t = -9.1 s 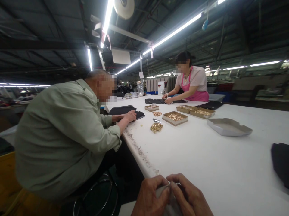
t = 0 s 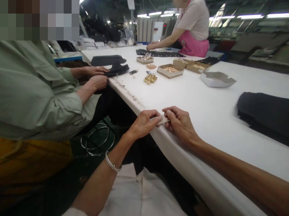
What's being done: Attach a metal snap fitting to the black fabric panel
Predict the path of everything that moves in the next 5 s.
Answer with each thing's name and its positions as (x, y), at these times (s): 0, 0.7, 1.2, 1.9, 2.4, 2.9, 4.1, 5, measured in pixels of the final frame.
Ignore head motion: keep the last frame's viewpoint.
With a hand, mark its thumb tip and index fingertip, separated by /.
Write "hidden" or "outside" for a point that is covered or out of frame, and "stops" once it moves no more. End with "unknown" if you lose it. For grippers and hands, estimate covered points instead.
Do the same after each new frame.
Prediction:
black fabric panel: (116, 70) (116, 70) (116, 70) (166, 95) (165, 101) (160, 104) stops
white sticker backing paper: (163, 120) (162, 122) (146, 157) (141, 159) (141, 147) (166, 131) (160, 123) (162, 119)
left hand: (162, 117)/(160, 123) (160, 117)/(158, 123) (148, 153)/(145, 159) (146, 155)/(141, 160) (143, 142)/(140, 150) (173, 128)/(170, 135) (167, 117)/(164, 129) (165, 114)/(164, 127)
right hand: (167, 110)/(162, 111) (170, 106)/(167, 110) (150, 112)/(154, 101) (132, 105)/(139, 100) (148, 125)/(150, 121) (182, 127)/(176, 130) (166, 121)/(168, 126) (169, 118)/(168, 124)

